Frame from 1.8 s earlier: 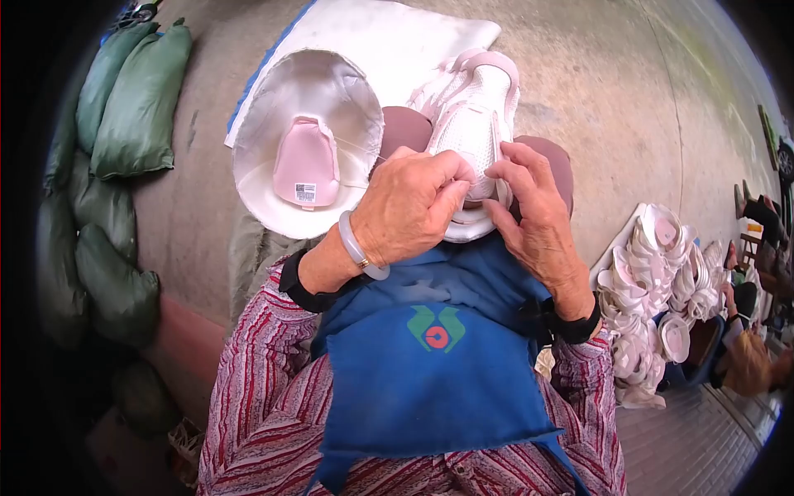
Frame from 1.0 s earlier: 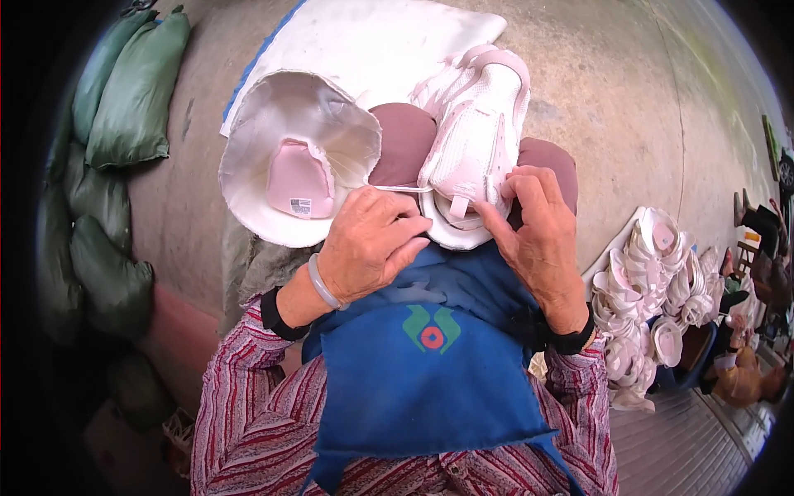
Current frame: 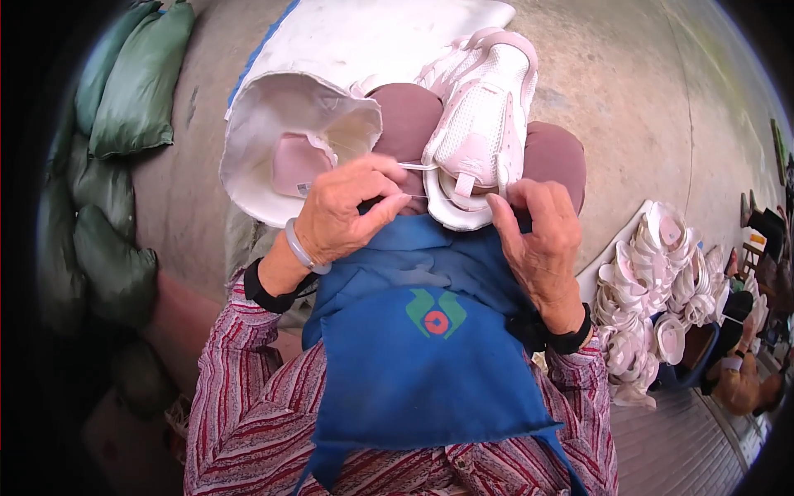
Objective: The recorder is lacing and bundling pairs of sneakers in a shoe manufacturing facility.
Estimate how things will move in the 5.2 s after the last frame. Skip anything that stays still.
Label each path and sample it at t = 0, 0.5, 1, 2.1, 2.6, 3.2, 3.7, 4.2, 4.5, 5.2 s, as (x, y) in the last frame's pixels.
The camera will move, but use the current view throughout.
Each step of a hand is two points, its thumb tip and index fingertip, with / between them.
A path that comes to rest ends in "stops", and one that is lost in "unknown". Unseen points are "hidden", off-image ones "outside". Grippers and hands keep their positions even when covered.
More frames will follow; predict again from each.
pink and white sneaker upper: (481, 126) (495, 122) (491, 136) (450, 175) stops
bundle of white shoelaces: (544, 357) (544, 357) (544, 357) (544, 357) (544, 357) (544, 357) (544, 357) (560, 358) (555, 357) (597, 371)
left hand: (401, 195)/(396, 191) (441, 172)/(475, 122) (434, 190)/(465, 154) (203, 214)/(205, 201) (272, 233)/(278, 240) (318, 258)/(309, 265) (298, 238)/(285, 257) (292, 234)/(280, 256) (292, 230)/(279, 253) (302, 237)/(289, 254)
right hand: (496, 214)/(513, 183) (507, 196)/(502, 137) (513, 209)/(507, 159) (522, 281)/(518, 269) (582, 271)/(580, 265) (598, 313)/(592, 315) (532, 365)/(529, 363) (529, 338)/(540, 350) (518, 335)/(531, 350) (566, 346)/(564, 343)

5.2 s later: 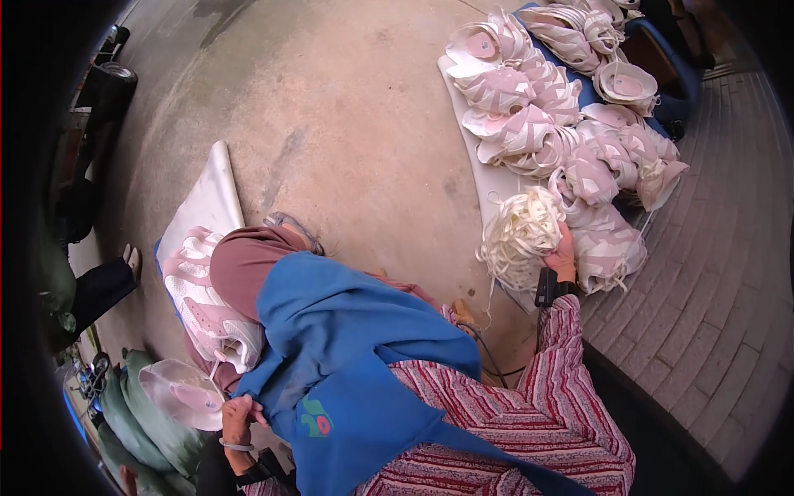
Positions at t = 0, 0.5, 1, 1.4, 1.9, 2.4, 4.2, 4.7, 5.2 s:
bundle of white shoelaces: (524, 238) (380, 238) (179, 353) (173, 340) (157, 356) (164, 348) (188, 372) (201, 361) (150, 404)
left hand: (245, 397)/(258, 409) (228, 417)/(233, 381) (180, 359)/(164, 312) (140, 356)/(148, 312) (138, 362)/(123, 332) (166, 355)/(168, 306) (180, 327)/(203, 303) (205, 317)/(224, 302) (167, 388)/(122, 312)
right hand: (550, 225)/(544, 226) (497, 199)/(460, 166) (226, 335)/(228, 324) (176, 262)/(158, 213) (152, 312)/(130, 274) (128, 259)/(101, 264) (212, 313)/(198, 274) (228, 308)/(196, 275) (158, 320)/(110, 317)

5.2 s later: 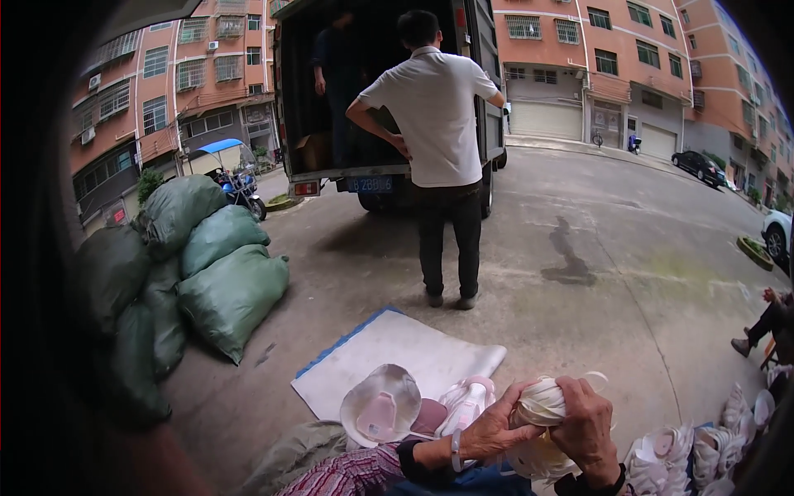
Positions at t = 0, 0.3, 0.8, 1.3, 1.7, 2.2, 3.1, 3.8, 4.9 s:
bundle of white shoelaces: (541, 424) (531, 417) (500, 418) (521, 423) (530, 419) (474, 410) (512, 393) (488, 412) (499, 406)
left hand: (542, 431)/(544, 385) (511, 392)/(532, 399) (448, 372)/(488, 382) (472, 414)/(491, 413) (513, 434)/(518, 390) (402, 372)/(452, 374) (419, 374)/(444, 352) (410, 368)/(425, 352) (484, 376)/(503, 388)
right hand: (553, 413)/(560, 385) (570, 399)/(569, 380) (590, 391)/(588, 389) (557, 413)/(551, 381) (542, 404)/(525, 374) (547, 413)/(546, 409) (612, 393)/(616, 380) (564, 465)/(569, 456) (519, 429)/(545, 372)

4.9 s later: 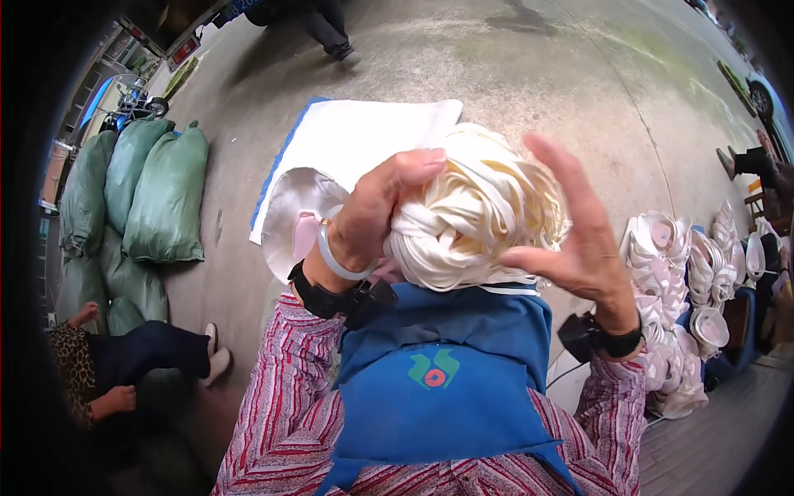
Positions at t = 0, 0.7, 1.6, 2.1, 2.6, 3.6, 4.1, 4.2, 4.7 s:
bundle of white shoelaces: (474, 208) (513, 176) (533, 198) (562, 169) (457, 174) (542, 167) (483, 172) (481, 166) (435, 150)
left hand: (430, 157)/(474, 170) (483, 218)/(444, 146) (386, 146)/(443, 150) (321, 117)/(336, 140) (373, 110)/(431, 138) (371, 129)/(403, 138) (367, 71)/(370, 94) (368, 68)/(388, 87) (360, 71)/(403, 73)
right hand: (516, 240)/(542, 136) (542, 136)/(539, 105) (609, 202)/(604, 180) (710, 175)/(716, 171) (565, 219)/(587, 141) (702, 203)/(708, 196) (643, 249)/(642, 246) (654, 244)/(650, 242) (629, 278)/(635, 256)

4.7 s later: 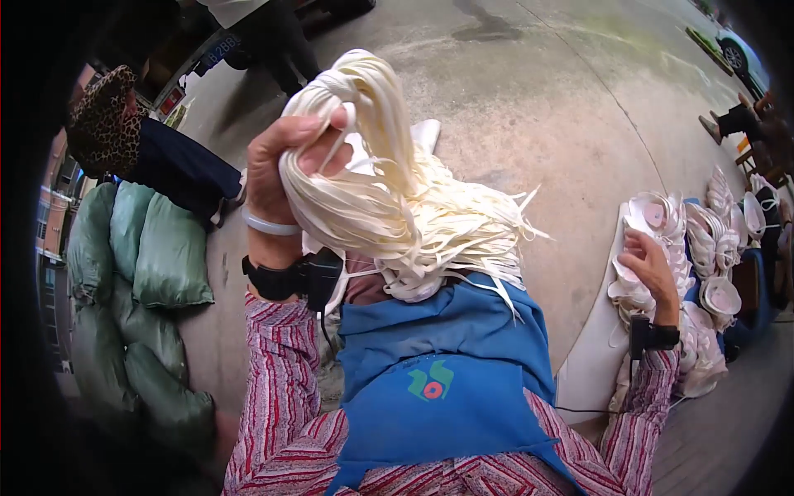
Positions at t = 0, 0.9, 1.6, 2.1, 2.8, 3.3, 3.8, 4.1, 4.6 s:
bundle of white shoelaces: (378, 180) (513, 148) (208, 203) (385, 314) (421, 310) (435, 314) (404, 321) stops
single white shoelace: hidden hidden hidden hidden hidden (540, 223) (628, 284) (526, 248) (472, 234)
left hand: (302, 120)/(341, 113) (484, 289)/(495, 238) (114, 345)/(93, 303) (286, 348)/(277, 319) (409, 330)/(413, 295) (415, 332)/(418, 300) (400, 299)/(398, 276) (408, 268)/(410, 259) (392, 226)/(380, 180)
right hand: (625, 266)/(628, 243) (541, 39)/(560, 7) (625, 33)/outside (535, 283)/(523, 254) (506, 277)/(498, 268) (587, 171)/(585, 166) (752, 154)/(752, 153) (599, 162)/(590, 165) (482, 286)/(482, 283)

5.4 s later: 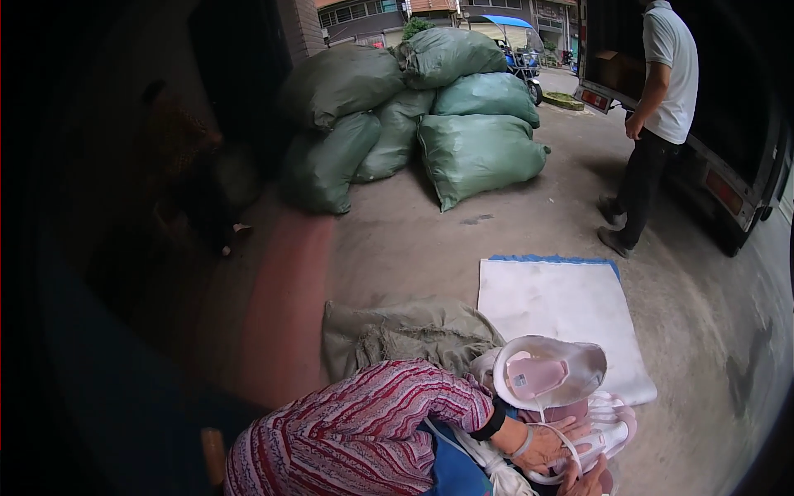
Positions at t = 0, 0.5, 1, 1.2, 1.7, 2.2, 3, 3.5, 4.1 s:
pink and white sneaker upper: (602, 436) (600, 418) (587, 408) (592, 409) (600, 419) (583, 439) stops
single white shoelace: (564, 440) (564, 429) (567, 429) (568, 429) (572, 428) (575, 417) (581, 389) (588, 417) (555, 422)
left hand: (544, 471)/(588, 443) (539, 448)/(569, 414) (532, 444)/(552, 409) (532, 450)/(554, 418) (542, 460)/(570, 437) (588, 468)/(619, 446) (526, 264)/(526, 281) (455, 237)/(458, 243) (515, 302)/(535, 288)
right hand: (573, 468)/(597, 461) (569, 458)/(595, 458) (580, 455)/(598, 445) (580, 460)/(599, 450) (592, 459)/(606, 447) (615, 443)/(613, 437) (697, 454)/(697, 446) (706, 458)/(707, 446) (611, 491)/(620, 477)

